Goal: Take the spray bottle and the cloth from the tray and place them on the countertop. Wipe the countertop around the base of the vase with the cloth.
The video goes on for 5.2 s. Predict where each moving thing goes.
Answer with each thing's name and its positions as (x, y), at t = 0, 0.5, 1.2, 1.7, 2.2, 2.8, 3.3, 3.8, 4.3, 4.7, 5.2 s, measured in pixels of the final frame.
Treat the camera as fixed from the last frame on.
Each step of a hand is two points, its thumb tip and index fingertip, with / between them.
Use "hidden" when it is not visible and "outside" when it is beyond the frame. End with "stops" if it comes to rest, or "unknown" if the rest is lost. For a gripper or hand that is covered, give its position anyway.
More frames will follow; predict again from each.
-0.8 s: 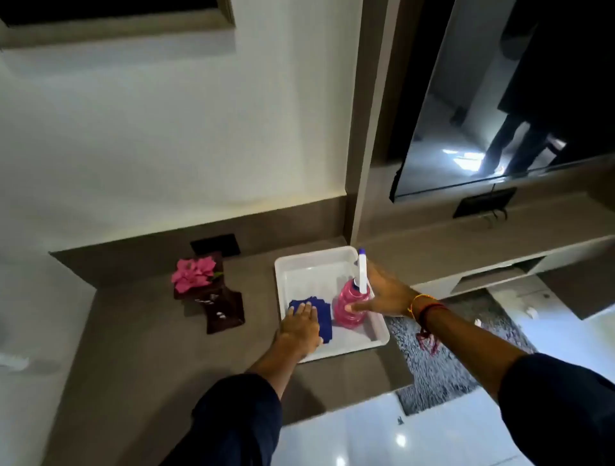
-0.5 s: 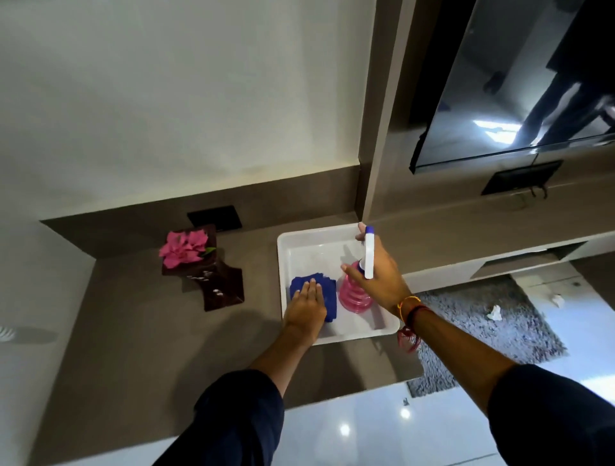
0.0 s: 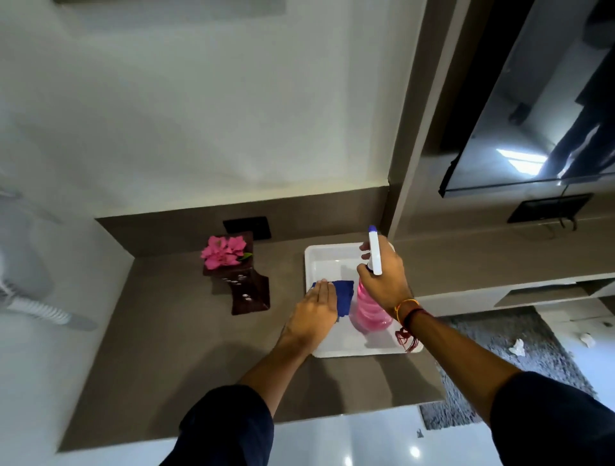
pink spray bottle: (372, 296) (272, 395) (329, 333) (368, 294) (365, 303) stops
blue cloth: (336, 298) (223, 339) (253, 335) (276, 319) (267, 314) (235, 329) (220, 325) (216, 282) (238, 288) (232, 311) (236, 303)
left hand: (324, 336)/(324, 299) (206, 362)/(208, 331) (223, 378)/(228, 349) (248, 363)/(251, 332) (247, 337)/(248, 306) (221, 351)/(215, 324) (211, 320)/(210, 322) (233, 289)/(209, 285) (268, 313)/(249, 304) (247, 339)/(237, 336) (256, 313)/(238, 302)
right hand: (361, 263)/(364, 246) (241, 342)/(239, 348) (307, 292)/(309, 274) (357, 268)/(366, 250) (343, 295)/(334, 210) (236, 268)/(239, 225) (240, 275)/(248, 236) (238, 276)/(246, 244) stops

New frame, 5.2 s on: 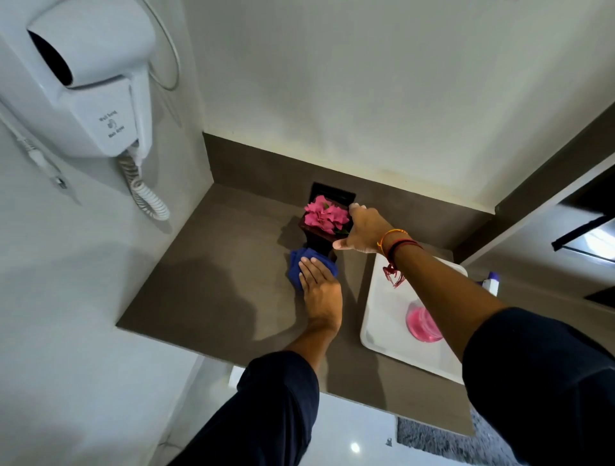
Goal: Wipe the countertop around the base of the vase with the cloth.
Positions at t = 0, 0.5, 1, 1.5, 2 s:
blue cloth: (309, 268) (304, 279) (293, 264) (298, 282) (306, 295)
left hand: (325, 286)/(312, 268) (319, 291)/(310, 272) (291, 272)/(280, 254) (310, 296)/(308, 275) (291, 303)/(306, 290)
right hand: (333, 246)/(348, 218) (334, 247)/(349, 218) (333, 243)/(357, 201) (334, 245)/(351, 213) (343, 247)/(369, 230)

